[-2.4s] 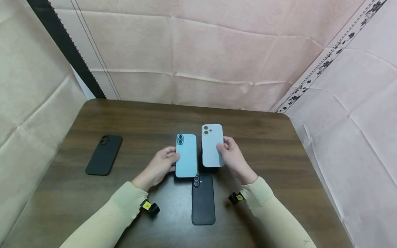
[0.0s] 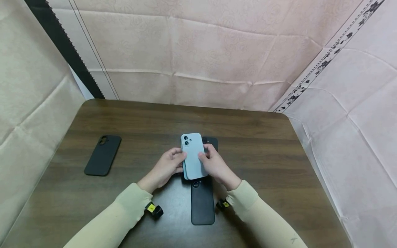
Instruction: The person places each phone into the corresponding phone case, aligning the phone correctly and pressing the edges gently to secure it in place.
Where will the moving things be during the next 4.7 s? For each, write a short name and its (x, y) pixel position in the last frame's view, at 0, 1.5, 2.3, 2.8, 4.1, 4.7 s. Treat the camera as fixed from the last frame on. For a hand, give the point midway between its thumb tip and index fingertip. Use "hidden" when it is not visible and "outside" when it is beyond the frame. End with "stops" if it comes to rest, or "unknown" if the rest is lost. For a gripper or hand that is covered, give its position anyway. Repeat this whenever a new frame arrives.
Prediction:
light blue phone case: (194, 156) (188, 154) (190, 157) (190, 158) stops

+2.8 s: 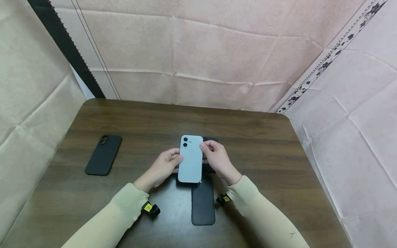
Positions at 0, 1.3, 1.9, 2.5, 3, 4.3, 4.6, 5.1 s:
light blue phone case: (190, 158) (188, 163) (189, 160) (191, 157) (189, 156) (185, 146) (186, 144) (189, 142)
left hand: (183, 154) (182, 147) (182, 146) (183, 153) (181, 151) (176, 143) (179, 144) (182, 151)
right hand: (198, 146) (196, 149) (197, 147) (200, 145) (197, 146) (192, 155) (193, 152) (196, 149)

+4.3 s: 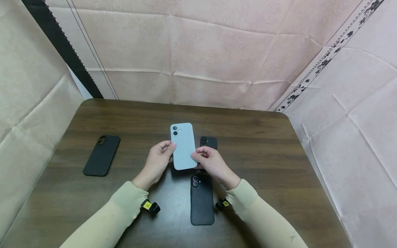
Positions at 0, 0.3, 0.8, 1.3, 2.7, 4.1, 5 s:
light blue phone case: (184, 146) (185, 144) (188, 141) (187, 139) (188, 138) (188, 139) (184, 144)
left hand: (174, 143) (177, 144) (181, 151) (179, 147) (180, 150) (180, 152) (175, 147)

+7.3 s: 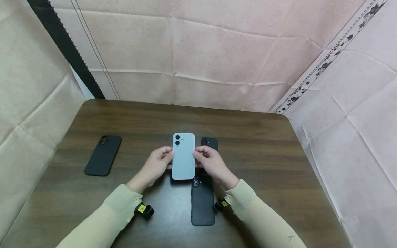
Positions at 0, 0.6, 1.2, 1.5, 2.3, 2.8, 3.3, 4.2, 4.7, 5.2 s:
light blue phone case: (184, 156) (183, 159) (176, 171) (174, 175) (171, 190) (170, 194) stops
left hand: (174, 151) (173, 154) (167, 165) (164, 161) (165, 176) (166, 180) (166, 180) (154, 162) (140, 154) (129, 151)
right hand: (191, 153) (191, 156) (184, 166) (182, 164) (176, 176) (175, 181) (175, 182) (196, 152) (204, 149) (208, 148)

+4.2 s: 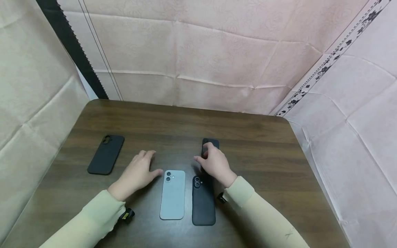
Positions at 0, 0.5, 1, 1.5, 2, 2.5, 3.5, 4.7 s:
black phone case: (106, 155) (106, 155) (106, 155) (106, 154) (107, 154) (109, 154) (109, 152) (118, 151)
left hand: (157, 161) (143, 154) (132, 151) (119, 147) (112, 147) (110, 149) (109, 148) (109, 140)
right hand: (197, 152) (206, 150) (210, 149) (208, 151) (208, 152) (211, 152) stops

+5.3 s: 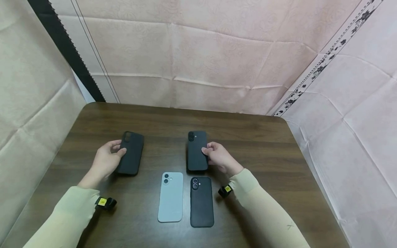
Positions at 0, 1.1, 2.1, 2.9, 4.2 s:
black phone case: (130, 153) (167, 150) (174, 151) (178, 153) (181, 154)
black phone: (198, 151) (188, 153) (189, 151) (180, 153) hidden
left hand: (122, 144) (159, 142) (165, 144) (170, 147) (174, 147)
right hand: (201, 150) (193, 151) (189, 149) (187, 148) (186, 152)

